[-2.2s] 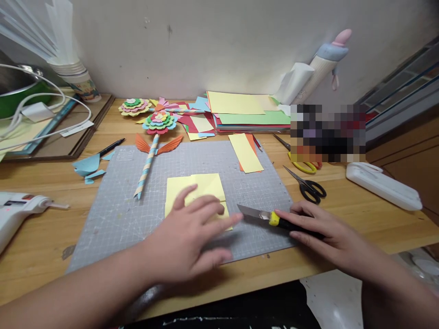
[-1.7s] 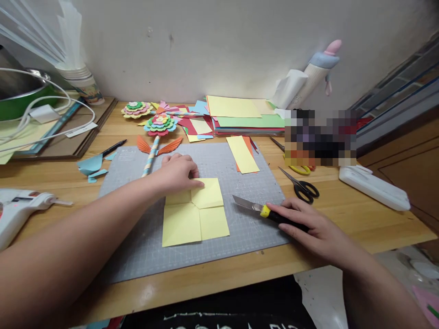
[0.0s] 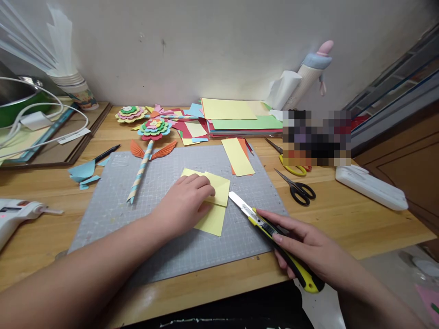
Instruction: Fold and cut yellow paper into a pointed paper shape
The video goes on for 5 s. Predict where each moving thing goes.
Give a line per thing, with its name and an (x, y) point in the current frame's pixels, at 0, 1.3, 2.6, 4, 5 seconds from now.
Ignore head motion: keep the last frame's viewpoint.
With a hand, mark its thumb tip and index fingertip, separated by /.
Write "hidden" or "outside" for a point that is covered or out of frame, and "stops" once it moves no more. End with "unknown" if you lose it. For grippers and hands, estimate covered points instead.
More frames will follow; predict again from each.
folded yellow paper: (209, 201) (202, 195) (200, 196) (198, 195) (195, 210)
black and yellow utility knife: (277, 242) (263, 224) (251, 227) (238, 245) (250, 217)
left hand: (209, 201)/(212, 200) (203, 204)/(212, 201) (188, 195)/(193, 203) (187, 196)/(193, 199) (193, 199)/(189, 205)
right hand: (271, 232)/(258, 212) (257, 230)/(241, 207) (250, 232)/(233, 209) (234, 248)/(223, 218) (251, 222)/(236, 205)

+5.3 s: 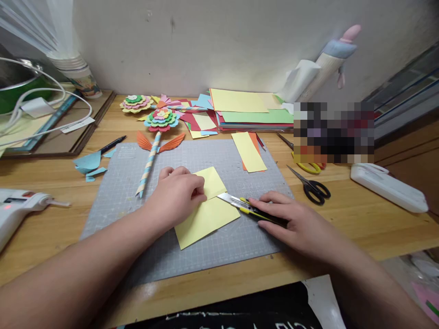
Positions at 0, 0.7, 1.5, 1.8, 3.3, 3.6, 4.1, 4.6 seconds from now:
black and yellow utility knife: (263, 215) (259, 209) (255, 210) (254, 213) (284, 233) (268, 249) (264, 247) (266, 250)
left hand: (203, 195)/(199, 198) (204, 195)/(198, 198) (202, 195)/(198, 199) (203, 195)/(198, 199) (207, 204)/(200, 197) (208, 206)/(200, 197) (208, 211)/(199, 197) (208, 211)/(200, 197)
right hand: (263, 220)/(246, 203) (263, 210)/(244, 199) (260, 213)/(241, 201) (261, 216)/(241, 205) (288, 242)/(266, 211) (279, 256)/(255, 238) (274, 253)/(251, 235) (274, 255)/(251, 238)

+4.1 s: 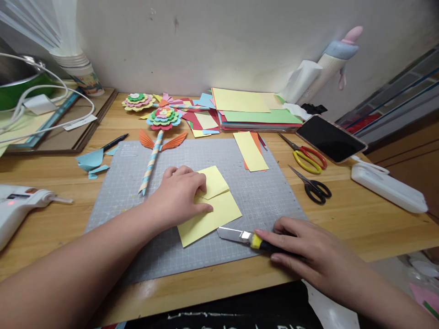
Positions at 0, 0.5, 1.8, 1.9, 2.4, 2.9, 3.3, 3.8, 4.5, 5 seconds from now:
black and yellow utility knife: (266, 245) (268, 248) (262, 245) (263, 244) (259, 225) (272, 244) (270, 250) (268, 249) (257, 237) (255, 230)
left hand: (211, 209)/(202, 195) (210, 210)/(202, 195) (211, 220)/(202, 197) (211, 220)/(201, 197) (212, 219)/(201, 196) (215, 229)/(204, 207) (216, 227)/(204, 208) (212, 229)/(203, 211) (207, 202)/(202, 206) (205, 198)/(199, 198)
right hand: (276, 251)/(253, 233) (276, 253)/(253, 237) (270, 250)/(249, 231) (271, 247)/(249, 230) (268, 230)/(250, 215) (282, 251)/(259, 231) (281, 257)/(255, 238) (282, 255)/(256, 237) (265, 242)/(245, 226) (261, 235)/(242, 220)

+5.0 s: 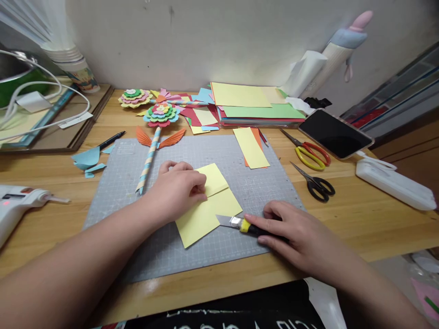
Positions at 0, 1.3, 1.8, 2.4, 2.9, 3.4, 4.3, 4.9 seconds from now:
folded yellow paper: (208, 204) (205, 205) (205, 204) (205, 204) (204, 204) (204, 204) (205, 203) (198, 200)
black and yellow utility knife: (254, 229) (242, 210) (244, 199) (241, 195) (240, 193) (239, 193) (281, 184) (276, 190)
left hand: (203, 197)/(197, 196) (203, 196)/(197, 197) (201, 193)/(197, 197) (201, 192)/(196, 197) (200, 192)/(196, 197) (199, 192)/(195, 197) (200, 191)/(197, 197) (179, 191)/(182, 199)
right hand: (261, 234)/(241, 219) (249, 212)/(233, 200) (248, 202)/(231, 193) (244, 196)/(226, 190) (241, 196)/(224, 190) (243, 195)/(226, 188) (285, 190)/(271, 174) (208, 239)/(196, 207)

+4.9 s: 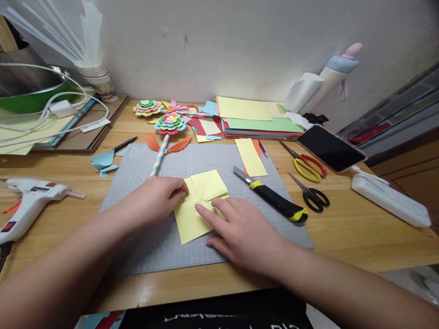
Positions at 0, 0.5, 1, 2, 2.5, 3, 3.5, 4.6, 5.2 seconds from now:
folded yellow paper: (200, 202) (203, 196) (197, 187) (194, 185) (194, 185) (202, 192) (200, 192) (208, 192) (211, 198)
left hand: (183, 193)/(186, 201) (201, 211)/(197, 197) (189, 185)/(190, 178) (183, 188)/(184, 177) (186, 188)/(189, 181) (200, 228)/(194, 220) (197, 220)/(193, 226) (198, 215)/(195, 229) (193, 233)/(196, 233)
right hand: (207, 239)/(198, 208) (225, 213)/(216, 211) (215, 174)/(206, 149) (200, 211)/(191, 196) (202, 206)/(192, 195) (210, 213)/(205, 210) (212, 214)/(205, 213) (210, 217)/(208, 220) (225, 218)/(228, 216)

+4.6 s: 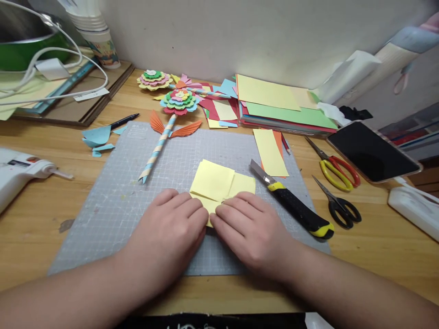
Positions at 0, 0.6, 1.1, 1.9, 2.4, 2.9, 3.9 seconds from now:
black and yellow utility knife: (292, 202) (292, 202) (308, 204) (291, 202) (297, 191) (299, 178) (303, 158)
left hand: (202, 216)/(197, 232) (194, 237)/(198, 237) (190, 234)/(190, 237) (190, 233)/(191, 236) (189, 233)/(191, 234) (189, 233)/(191, 235) (185, 235)/(193, 234)
right hand: (217, 221)/(214, 222) (236, 226)/(238, 222) (309, 182)/(291, 184) (291, 214)/(285, 170) (299, 180)/(294, 186) unknown

